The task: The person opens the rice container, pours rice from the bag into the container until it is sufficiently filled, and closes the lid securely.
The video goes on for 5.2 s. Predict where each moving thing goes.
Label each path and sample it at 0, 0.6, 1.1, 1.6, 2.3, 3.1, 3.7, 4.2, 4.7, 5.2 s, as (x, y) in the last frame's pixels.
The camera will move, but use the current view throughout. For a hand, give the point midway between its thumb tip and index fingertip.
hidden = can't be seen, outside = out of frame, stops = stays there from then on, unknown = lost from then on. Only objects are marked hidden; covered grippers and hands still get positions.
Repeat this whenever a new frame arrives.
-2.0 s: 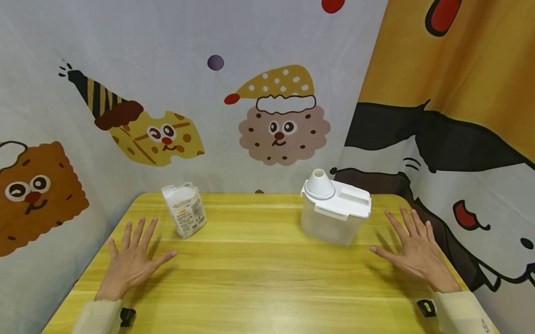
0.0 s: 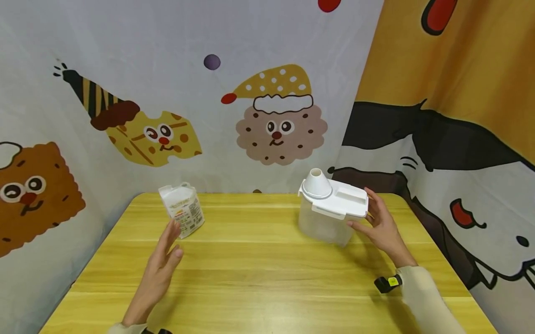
translucent rice container with white spouted lid: (331, 212) (325, 214) (316, 216) (305, 216) (292, 220) (284, 220) (278, 219) stops
left hand: (177, 234) (197, 231) (211, 226) (224, 222) (243, 216) (260, 220) (285, 230) (289, 232) (285, 229) (280, 225)
right hand: (360, 205) (353, 207) (343, 209) (332, 210) (320, 211) (312, 211) (305, 210) stops

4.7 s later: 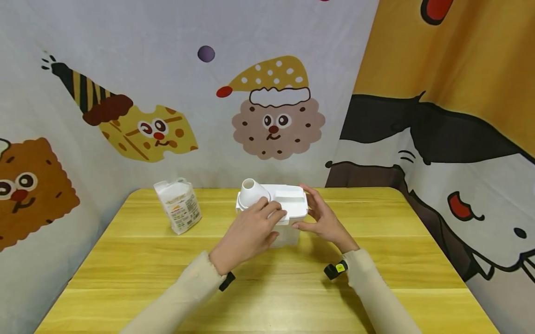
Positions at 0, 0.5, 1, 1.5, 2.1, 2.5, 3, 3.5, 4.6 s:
left hand: (282, 225) (277, 221) (279, 218) (280, 218) (280, 218) (283, 218) (285, 219) (279, 226) (262, 200)

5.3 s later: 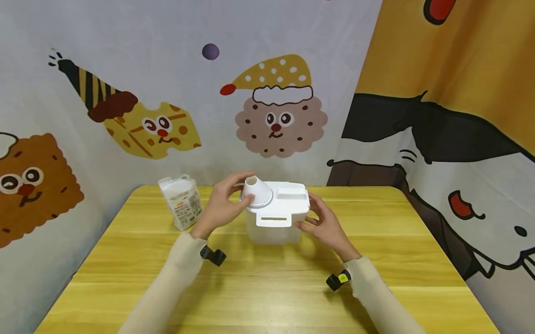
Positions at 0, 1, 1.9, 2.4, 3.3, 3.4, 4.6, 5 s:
left hand: (255, 186) (264, 199) (265, 201) (269, 204) (278, 211) (277, 211) (275, 223) (276, 223)

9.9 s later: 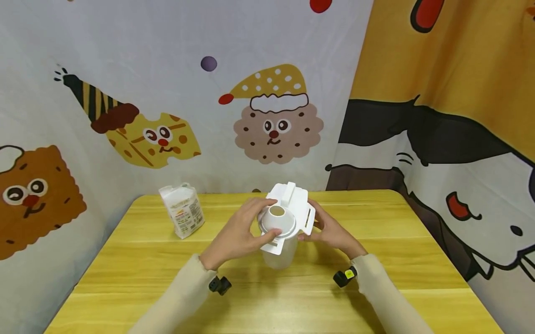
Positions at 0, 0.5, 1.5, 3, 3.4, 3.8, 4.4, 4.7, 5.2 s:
left hand: (280, 219) (280, 220) (291, 224) (291, 226) (285, 223) (275, 211) (274, 215) stops
right hand: (302, 217) (300, 223) (302, 222) (302, 232) (304, 233) (300, 233) (302, 232) stops

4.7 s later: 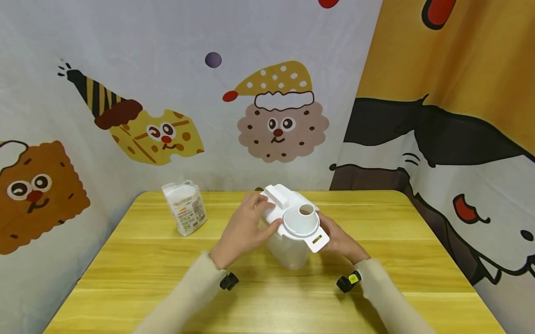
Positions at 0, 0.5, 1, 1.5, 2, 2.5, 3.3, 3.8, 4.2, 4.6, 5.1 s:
left hand: (280, 216) (281, 217) (278, 224) (278, 229) (277, 229) (273, 227) (276, 225) (273, 230) (281, 229) (276, 208) (276, 198)

